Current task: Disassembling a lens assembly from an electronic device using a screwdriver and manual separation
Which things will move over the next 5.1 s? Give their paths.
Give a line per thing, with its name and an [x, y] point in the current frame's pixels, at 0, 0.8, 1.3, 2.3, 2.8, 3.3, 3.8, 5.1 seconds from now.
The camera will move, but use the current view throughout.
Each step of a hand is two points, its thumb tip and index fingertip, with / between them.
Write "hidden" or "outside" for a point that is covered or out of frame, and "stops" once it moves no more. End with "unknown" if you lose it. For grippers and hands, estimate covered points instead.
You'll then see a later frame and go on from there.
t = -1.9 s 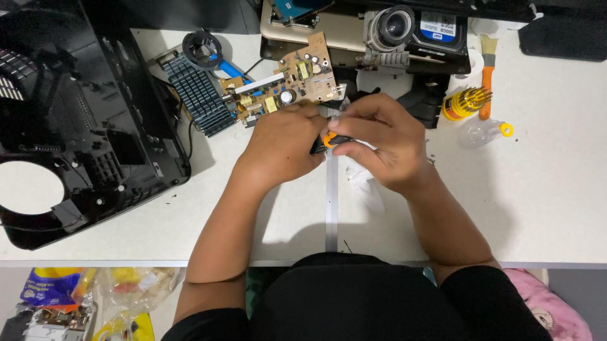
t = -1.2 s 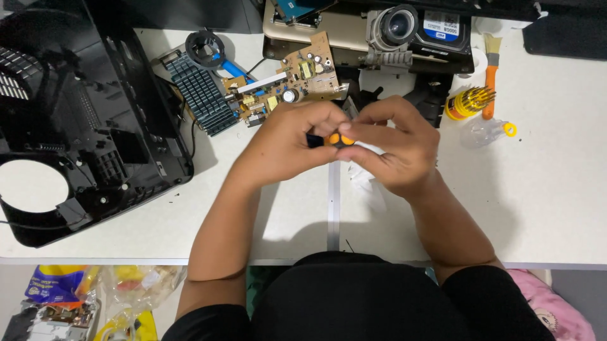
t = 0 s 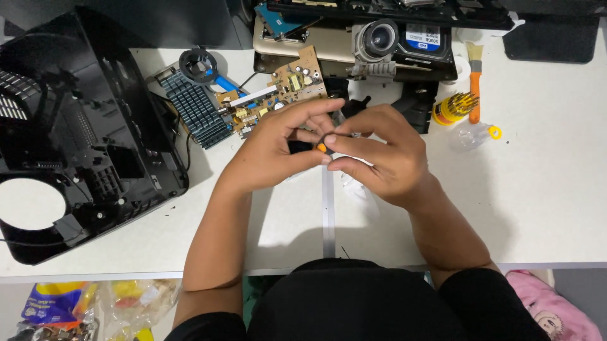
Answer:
orange and black screwdriver: [328, 146] [327, 145] [340, 129] [474, 119] [578, 135] [529, 114] [462, 121] [319, 170]
black lens assembly on grey metal frame: [302, 147] [298, 151] [304, 155] [349, 155] [349, 155] [349, 155] [349, 155] [296, 155]
left hand: [331, 159]/[339, 104] [337, 161]/[347, 121] [313, 168]/[322, 140] [357, 164]/[353, 164] [384, 169]/[401, 161] [362, 208]/[370, 182] [369, 205]/[373, 197] [311, 172]/[294, 146]
right hand: [328, 159]/[329, 145] [336, 151]/[330, 146] [339, 127]/[340, 110] [485, 117]/[520, 100] [602, 135]/outside [531, 107]/[567, 93] [453, 122]/[487, 95] [307, 192]/[321, 151]

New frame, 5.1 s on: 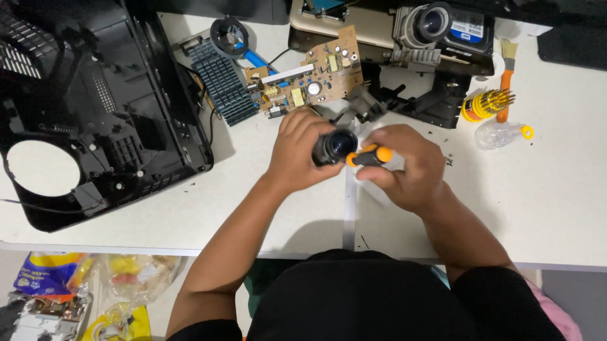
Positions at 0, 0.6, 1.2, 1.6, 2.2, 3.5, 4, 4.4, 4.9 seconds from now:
orange and black screwdriver: [368, 156] [392, 156] [408, 160] [394, 153] [396, 154] [374, 154] [379, 165] [376, 160] hidden
black lens assembly on grey metal frame: [343, 138] [349, 141] [339, 142] [341, 143] [341, 144] [358, 162] stops
left hand: [348, 159]/[334, 130] [354, 166]/[352, 123] [359, 155]/[334, 132] [359, 154]/[341, 128] [359, 155]/[343, 129] [340, 169]/[338, 99] [397, 162]/[430, 140] [401, 162]/[427, 129] [396, 151]/[412, 145]
right hand: [354, 178]/[371, 137] [395, 173]/[393, 138] [419, 175]/[416, 143] [404, 173]/[398, 139] [406, 175]/[402, 142] [371, 160]/[369, 145] [372, 170]/[374, 155] [358, 185]/[381, 147] [379, 154]/[397, 139]

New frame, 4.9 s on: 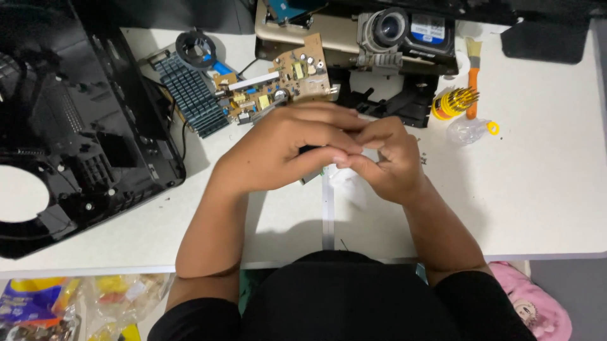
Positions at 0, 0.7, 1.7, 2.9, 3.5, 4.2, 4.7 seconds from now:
orange and black screwdriver: hidden hidden [344, 150] [347, 171] [340, 155] [336, 151] [341, 154]
left hand: [346, 154]/[363, 147] [339, 153]/[364, 152] [357, 162]/[380, 148] [365, 173]/[342, 165] [364, 156]/[339, 141] [359, 167]/[329, 141] [360, 176]/[338, 136]
right hand: [344, 156]/[360, 141] [339, 156]/[346, 143] [346, 155]/[359, 132] [346, 176]/[341, 160] [343, 163]/[334, 147] [333, 157]/[335, 148] [341, 178]/[332, 152]

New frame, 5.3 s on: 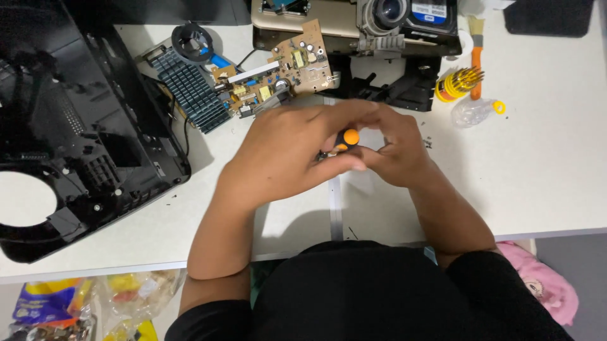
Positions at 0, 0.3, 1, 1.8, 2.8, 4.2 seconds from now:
orange and black screwdriver: [346, 141] [332, 147] [359, 137] [450, 109] [428, 139] [352, 122]
black lens assembly on grey metal frame: [277, 102] [277, 102] [277, 102] [277, 102] [313, 148] [302, 154]
left hand: [365, 163]/[370, 109] [353, 170]/[337, 139] [372, 154]/[369, 111] [351, 126]/[348, 95] [305, 163]/[322, 127] [303, 153]/[309, 114]
right hand: [346, 149]/[353, 122] [336, 161]/[333, 130] [357, 152]/[351, 128] [444, 110]/[466, 90] [414, 146]/[424, 127] [339, 131]/[357, 90]

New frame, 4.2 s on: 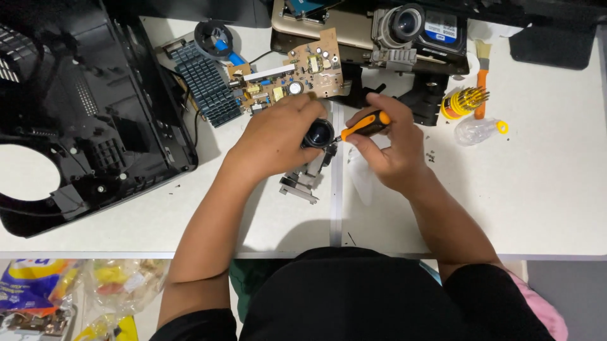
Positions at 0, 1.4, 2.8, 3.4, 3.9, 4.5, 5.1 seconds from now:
orange and black screwdriver: [364, 126] [357, 133] [353, 132] [357, 134] [352, 135] [355, 133] [355, 130]
left hand: [313, 153]/[322, 115] [331, 149]/[341, 128] [329, 150]/[338, 130] [330, 151]/[342, 126] [341, 147]/[357, 116] [360, 152]/[354, 130] [350, 135]/[360, 125]
right hand: [351, 134]/[372, 96] [346, 141]/[359, 101] [348, 154]/[343, 124] [351, 147]/[362, 117] [356, 142]/[364, 124] [355, 139]/[364, 129] [359, 132]/[355, 116]

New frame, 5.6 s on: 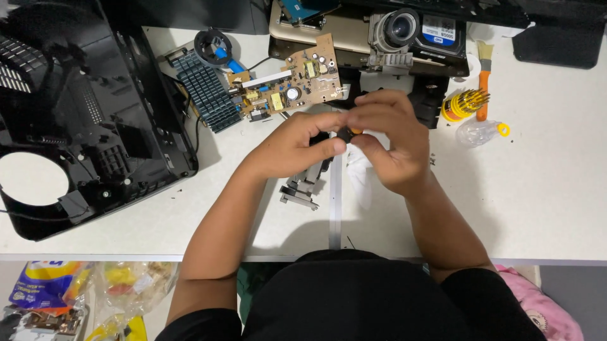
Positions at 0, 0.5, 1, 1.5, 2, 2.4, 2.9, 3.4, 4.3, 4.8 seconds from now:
left hand: [348, 144]/[359, 132] [349, 153]/[358, 131] [345, 149]/[348, 129] [348, 152]/[353, 125] [349, 152]/[349, 137] [342, 151]/[343, 139] [340, 140]/[349, 143] [340, 139]/[347, 139] [348, 153]/[342, 135] [343, 142]/[351, 136]
right hand: [351, 138]/[348, 122] [352, 134]/[349, 117] [354, 134]/[348, 121] [355, 140]/[352, 127] [355, 135]/[357, 120] [348, 139]/[349, 126] [356, 135]/[358, 117] [364, 128]/[355, 114] stops

